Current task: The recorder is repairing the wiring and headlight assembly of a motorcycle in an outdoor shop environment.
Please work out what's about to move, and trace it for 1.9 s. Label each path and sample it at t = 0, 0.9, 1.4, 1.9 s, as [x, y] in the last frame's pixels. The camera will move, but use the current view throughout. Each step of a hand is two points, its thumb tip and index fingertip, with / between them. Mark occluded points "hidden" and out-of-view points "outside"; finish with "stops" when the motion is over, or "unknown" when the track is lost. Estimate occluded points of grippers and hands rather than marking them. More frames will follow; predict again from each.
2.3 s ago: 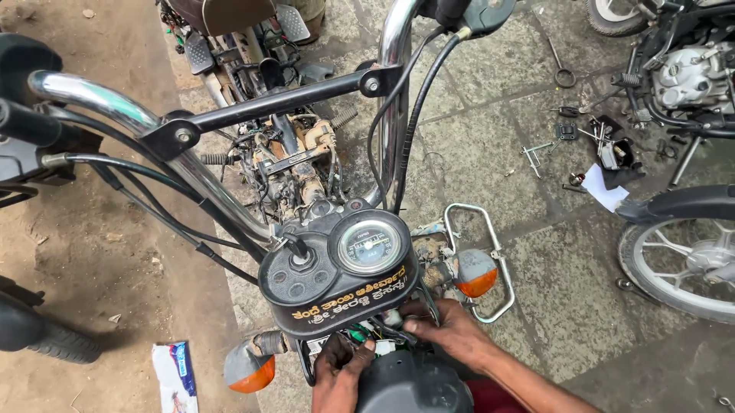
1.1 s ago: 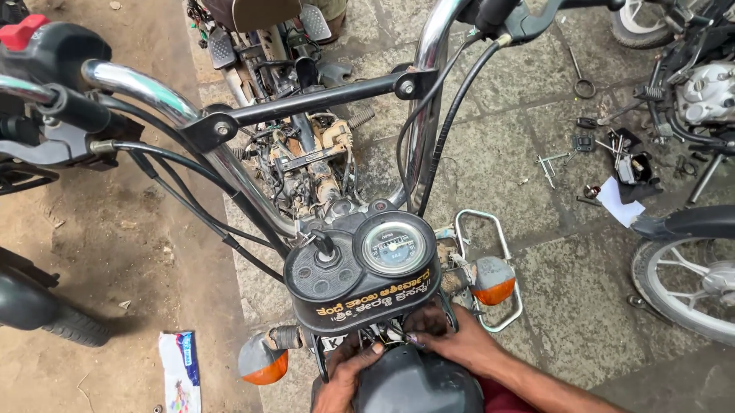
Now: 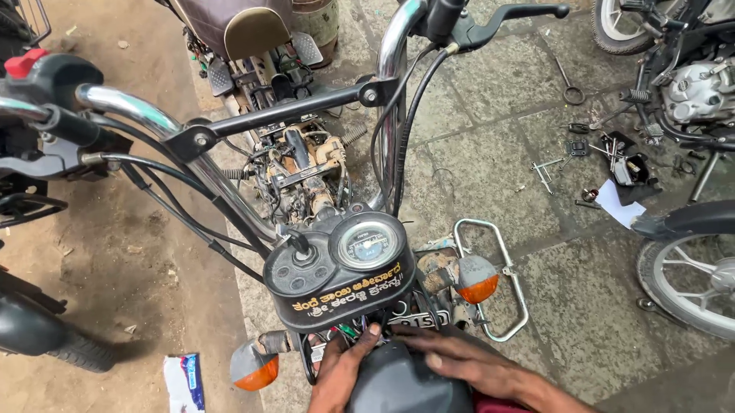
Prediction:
black headlight housing: [404, 383] [416, 386] [411, 366] [404, 361]
left hand: [373, 328]/[367, 332] [377, 331]/[377, 335] [356, 391]/[359, 331] [361, 380]/[356, 351]
right hand: [435, 365]/[402, 343] outside/[433, 351] [471, 372]/[447, 330] [459, 344]/[470, 309]

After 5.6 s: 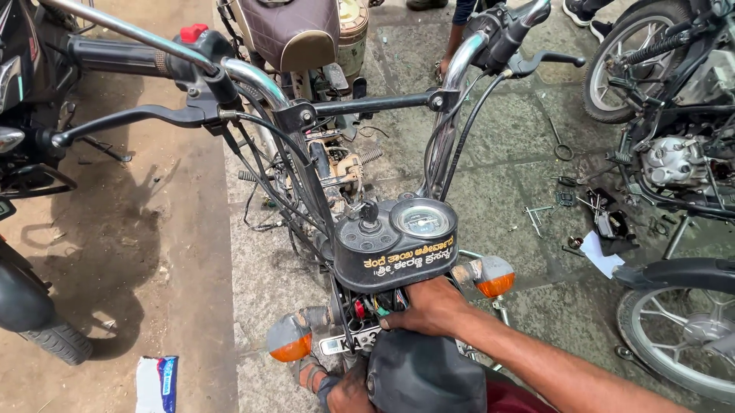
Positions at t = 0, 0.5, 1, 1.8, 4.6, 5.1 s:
black headlight housing: [425, 374] [429, 367] [434, 360] [442, 350] hidden hidden
right hand: [386, 325]/[391, 273] [403, 311]/[413, 302] [401, 306]/[403, 307] [404, 297]/[409, 296] unknown

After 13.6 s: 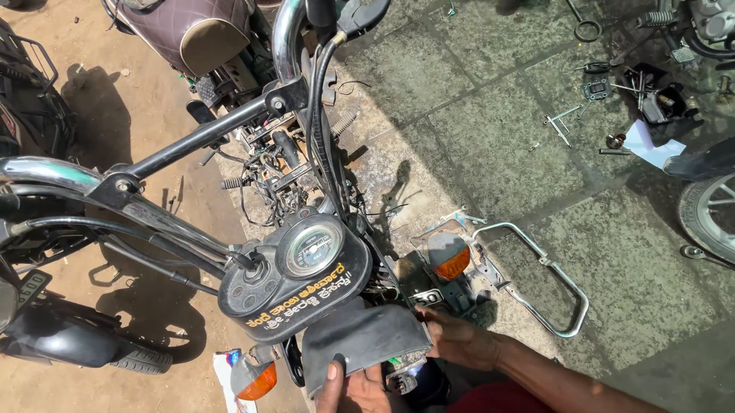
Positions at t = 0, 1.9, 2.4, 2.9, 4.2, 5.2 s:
black headlight housing: [365, 346] [370, 386] [355, 340] [359, 342] [352, 330] [365, 321]
wire bundle with coloured connectors: hidden [375, 357] [375, 357] [375, 357] [347, 363] [354, 336]
left hand: [345, 407]/[338, 360] [408, 386]/[390, 359] [334, 366]/[294, 351] [334, 364]/[298, 361] [326, 364]/[316, 364] [338, 362]/[304, 350]
right hand: [426, 334]/[392, 313] [391, 365]/[388, 343] [401, 325]/[393, 311] [398, 318]/[394, 290] [360, 408]/[359, 349] [359, 356]/[365, 325]

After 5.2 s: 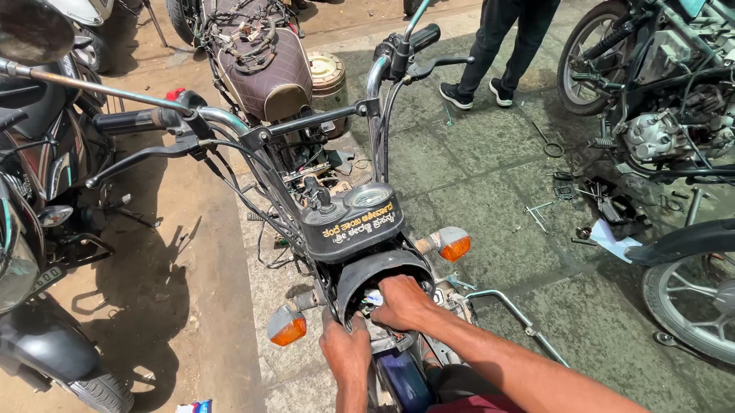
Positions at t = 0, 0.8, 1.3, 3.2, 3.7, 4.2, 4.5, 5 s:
black headlight housing: [385, 287] [406, 288] [421, 304] hidden hidden hidden [427, 307] [407, 301]
wire bundle with coloured connectors: [373, 301] [394, 311] [404, 333] [384, 291] [393, 299] [395, 297] [387, 290] [381, 288]
left hand: [359, 316]/[329, 309] [372, 322]/[356, 297] [400, 343]/[364, 306] [378, 291]/[384, 297] [390, 302]/[391, 302] [386, 304]/[388, 295] [386, 303]/[376, 290] [370, 299]/[373, 299]
right hand: [377, 314]/[384, 292] [417, 326]/[390, 298] [435, 343]/[418, 317] unknown

